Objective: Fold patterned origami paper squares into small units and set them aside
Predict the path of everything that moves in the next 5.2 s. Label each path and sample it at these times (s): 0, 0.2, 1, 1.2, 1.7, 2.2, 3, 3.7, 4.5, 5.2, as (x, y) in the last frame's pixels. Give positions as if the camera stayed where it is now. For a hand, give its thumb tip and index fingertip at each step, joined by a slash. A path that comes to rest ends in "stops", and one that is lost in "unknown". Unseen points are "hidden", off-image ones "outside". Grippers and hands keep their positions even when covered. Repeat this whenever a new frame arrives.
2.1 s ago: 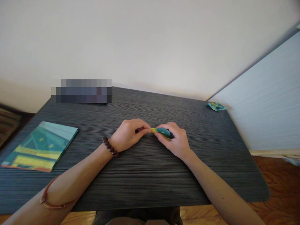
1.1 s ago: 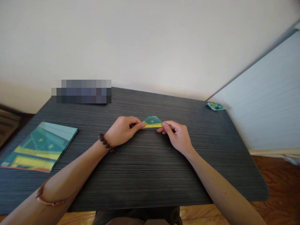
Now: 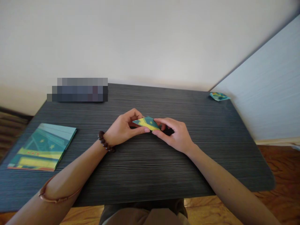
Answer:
folded teal and yellow origami paper: (147, 123) (146, 122) (153, 128) (153, 127) (149, 119) (151, 123) (150, 126) (150, 125) (150, 124) (151, 122)
left hand: (149, 131)/(141, 123) (149, 128)/(142, 117) (150, 126)/(153, 118) (149, 125)/(149, 122) (144, 122)/(144, 124) (147, 125)/(151, 119) (149, 125)/(155, 120) (149, 124)/(154, 118) (149, 121)/(153, 116) (148, 120)/(154, 115)
right hand: (155, 133)/(153, 121) (154, 132)/(153, 123) (155, 126)/(159, 130) (155, 125)/(158, 130) (158, 124)/(155, 120) (155, 127)/(154, 119) (161, 126)/(151, 120) (159, 129)/(150, 121) (159, 129)/(149, 122) (158, 124)/(159, 120)

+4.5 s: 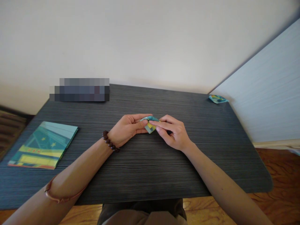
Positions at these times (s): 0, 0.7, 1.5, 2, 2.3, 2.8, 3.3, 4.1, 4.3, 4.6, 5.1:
left hand: (149, 121)/(154, 117) (149, 120)/(155, 115) (155, 130)/(155, 127) (154, 131)/(155, 129) (154, 131)/(154, 131) (155, 131)/(155, 131) (156, 130)/(156, 132) (156, 128)/(158, 127) (156, 128)/(159, 128) (155, 127)/(154, 119) (154, 125)/(152, 123)
right hand: (160, 129)/(150, 123) (158, 124)/(159, 120) (157, 127)/(159, 129) (156, 129)/(155, 123) (156, 129)/(154, 127) (156, 128)/(155, 127) (156, 127)/(159, 125) (157, 127)/(160, 121) (158, 127)/(162, 120) stops

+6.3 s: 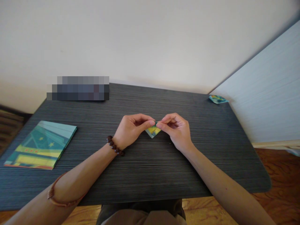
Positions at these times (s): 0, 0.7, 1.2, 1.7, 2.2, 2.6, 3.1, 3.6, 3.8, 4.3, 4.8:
folded teal and yellow origami paper: (153, 129) (151, 122) (153, 124) (152, 128) (153, 126) (153, 129) stops
left hand: (155, 123)/(154, 122) (155, 128)/(154, 123) (153, 121)/(155, 123) (153, 123)/(152, 118) (151, 125)/(152, 119) (148, 131)/(153, 128) (148, 133)/(153, 128) (149, 132)/(153, 129) (149, 130)/(151, 127) (150, 127)/(149, 126) (150, 126)/(150, 126)
right hand: (158, 126)/(163, 123) (160, 120)/(161, 122) (160, 121)/(161, 124) (158, 125)/(158, 126) (160, 122)/(160, 122) (159, 126)/(157, 125) (159, 131)/(155, 128) (160, 130)/(157, 129) (160, 128)/(159, 128) stops

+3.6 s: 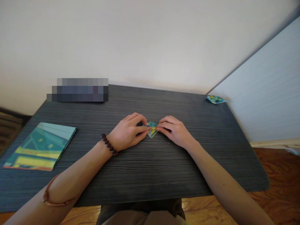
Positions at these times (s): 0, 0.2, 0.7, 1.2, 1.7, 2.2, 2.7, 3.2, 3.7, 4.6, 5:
left hand: (147, 132)/(152, 130) (147, 130)/(150, 127) (149, 127)/(147, 126) (148, 126)/(148, 126) (149, 126)/(149, 125) (148, 126)/(149, 125) (147, 127)/(149, 125) (147, 127)/(151, 124) (148, 127)/(151, 123) (148, 135)/(151, 124) (148, 130)/(151, 123)
right hand: (158, 130)/(156, 130) (158, 128)/(157, 128) (157, 127)/(159, 129) (157, 127)/(159, 127) (156, 127)/(159, 122) (158, 128)/(159, 121) (153, 128)/(158, 121) (159, 128)/(159, 121) (154, 128)/(157, 120) (161, 129)/(158, 125) (157, 129)/(153, 125)

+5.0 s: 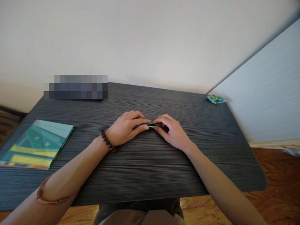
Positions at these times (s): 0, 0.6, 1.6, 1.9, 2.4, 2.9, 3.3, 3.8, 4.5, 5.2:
folded teal and yellow origami paper: (153, 126) (151, 124) (150, 129) (149, 130) (149, 133) (150, 133) (150, 134) (150, 133) (151, 132) (148, 128)
left hand: (148, 129)/(151, 122) (148, 126)/(149, 122) (148, 130)/(147, 125) (147, 130)/(147, 126) (147, 130)/(147, 130) (141, 131)/(148, 131) (141, 134)/(147, 132) (140, 137)/(148, 133) (151, 136)/(143, 135) (149, 132)/(147, 126)
right hand: (158, 128)/(153, 125) (156, 126)/(155, 128) (150, 133)/(155, 127) (152, 133)/(154, 128) (153, 133)/(152, 131) (158, 134)/(151, 133) (159, 136)/(151, 133) (161, 136)/(154, 131) (159, 129)/(157, 128) (155, 130)/(155, 129)

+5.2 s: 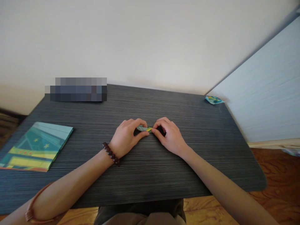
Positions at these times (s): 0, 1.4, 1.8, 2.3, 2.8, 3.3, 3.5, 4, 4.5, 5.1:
folded teal and yellow origami paper: (147, 129) (147, 126) (146, 125) (148, 128) (146, 126) (147, 119) (146, 120) (147, 122) stops
left hand: (148, 133)/(146, 127) (146, 120)/(141, 126) (150, 130)/(148, 126) (146, 122)/(146, 133) (150, 131)/(147, 130) (145, 117)/(145, 118) (145, 118)/(145, 116) (148, 123)/(149, 118) (145, 123)/(146, 117) (144, 126)/(138, 132)
right hand: (154, 130)/(154, 130) (152, 125)/(154, 130) (152, 126)/(156, 132) (154, 126)/(154, 134) (154, 126)/(156, 134) (152, 127)/(156, 131) (148, 131)/(152, 133) (147, 131)/(151, 134) (151, 127)/(154, 133) (150, 126)/(154, 132)

